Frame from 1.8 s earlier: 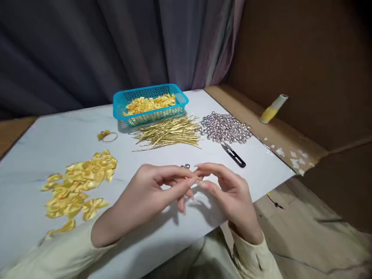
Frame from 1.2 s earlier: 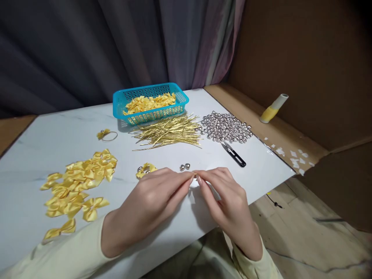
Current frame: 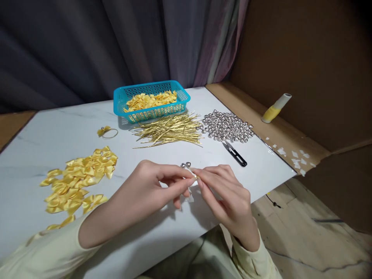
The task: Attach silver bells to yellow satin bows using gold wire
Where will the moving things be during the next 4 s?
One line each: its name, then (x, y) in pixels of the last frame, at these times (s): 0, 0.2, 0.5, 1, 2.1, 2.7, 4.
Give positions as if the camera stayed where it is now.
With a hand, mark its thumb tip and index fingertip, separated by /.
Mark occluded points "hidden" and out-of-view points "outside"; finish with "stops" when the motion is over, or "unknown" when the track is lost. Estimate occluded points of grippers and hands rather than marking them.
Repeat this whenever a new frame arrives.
thin gold wire: (195, 177) (195, 181) (193, 185) (193, 182) (191, 186) stops
left hand: (193, 182)/(199, 191) (192, 185)/(201, 194) (192, 189)/(200, 200) (188, 186)/(195, 195) (186, 190)/(199, 196) (182, 191)/(193, 198) (182, 193)/(181, 200)
right hand: (202, 185)/(189, 172) (202, 188)/(188, 172) (203, 193)/(189, 176) (199, 192)/(190, 180) (198, 192)/(186, 182) (193, 192)/(184, 183) (194, 188)/(189, 183)

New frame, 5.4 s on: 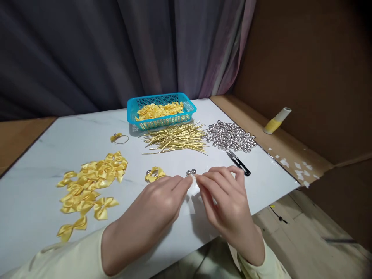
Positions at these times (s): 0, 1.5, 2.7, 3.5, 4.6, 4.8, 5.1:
thin gold wire: (194, 177) (196, 183) (196, 179) (197, 180) (196, 188) stops
left hand: (180, 193)/(196, 189) (191, 183)/(198, 193) (191, 179)/(198, 186) (193, 183)/(199, 190) (190, 198)/(198, 192) (188, 191)/(198, 192) (191, 189)/(197, 195)
right hand: (204, 183)/(194, 182) (194, 188)/(203, 188) (206, 181)/(196, 183) (200, 181)/(193, 181) (195, 182)/(193, 184) (197, 185)/(198, 189) (196, 192)/(197, 187)

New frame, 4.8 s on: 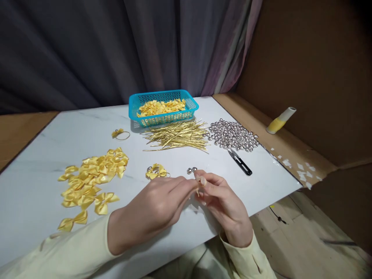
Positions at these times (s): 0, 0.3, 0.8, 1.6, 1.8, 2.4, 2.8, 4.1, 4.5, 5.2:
thin gold wire: (199, 187) (199, 187) (196, 194) (201, 189) (205, 187) (210, 187) (209, 186) (205, 187) (203, 193) (200, 200)
left hand: (189, 188)/(199, 190) (192, 187)/(198, 193) (189, 190)/(197, 200) (197, 194)/(199, 191) (208, 201)/(205, 191) (207, 196)/(205, 206) (203, 192)/(203, 201) (202, 192)/(201, 204) (199, 199)/(200, 207) (195, 200)/(198, 211)
right hand: (198, 183)/(199, 187) (196, 190)/(198, 185) (193, 198)/(196, 189) (199, 189)/(202, 190) (204, 185)/(209, 187) (211, 180)/(215, 184) (214, 179)/(218, 183) (205, 199)/(210, 167) (203, 201)/(204, 192) (201, 208)/(202, 203)

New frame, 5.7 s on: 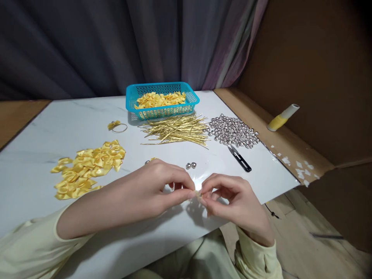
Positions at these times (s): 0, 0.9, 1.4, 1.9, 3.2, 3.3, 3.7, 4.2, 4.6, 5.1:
left hand: (194, 193)/(195, 203) (194, 191)/(195, 201) (192, 188)/(193, 199) (190, 187)/(190, 197) (202, 197)/(193, 209) (199, 196)/(190, 210) (201, 194)/(189, 208) (201, 196)/(192, 208) (201, 198)/(193, 208) (199, 194)/(191, 207)
right hand: (199, 202)/(202, 200) (195, 207)/(198, 199) (202, 195)/(200, 199) (205, 197)/(202, 201) (207, 204)/(202, 209) (208, 204)/(202, 210) (204, 204)/(198, 204) (207, 200)/(200, 203) (206, 203)/(198, 205) (210, 202)/(201, 205)

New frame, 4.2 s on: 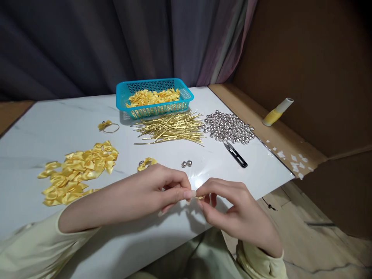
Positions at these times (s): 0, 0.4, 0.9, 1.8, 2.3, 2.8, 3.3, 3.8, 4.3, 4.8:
left hand: (194, 198)/(185, 210) (194, 199)/(186, 211) (191, 196)/(183, 210) (196, 205)/(184, 211) (198, 199)/(192, 205) (197, 208)/(192, 214) (194, 204)/(191, 210) (195, 200)/(190, 206) stops
right hand: (201, 201)/(193, 204) (200, 204)/(191, 207) (204, 203)/(194, 206) (202, 204)/(192, 206) (210, 198)/(202, 191) (199, 206)/(196, 201) (201, 202)/(200, 203) (204, 204)/(203, 192) (197, 205)/(198, 201) (201, 203)/(203, 199)

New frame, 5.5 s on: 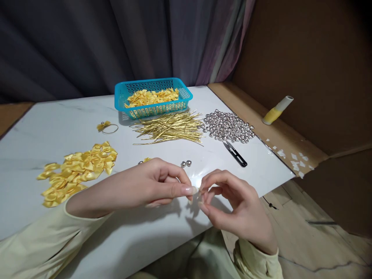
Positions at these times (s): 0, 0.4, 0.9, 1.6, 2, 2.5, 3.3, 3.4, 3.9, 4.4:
right hand: (202, 207)/(203, 194) (198, 205)/(198, 190) (200, 201)/(203, 200) (194, 207)/(198, 201) (196, 205)/(199, 198) (200, 206)/(200, 200) (199, 206)/(200, 200) (199, 206)/(200, 200) (198, 206)/(199, 200) (200, 205)/(202, 199)

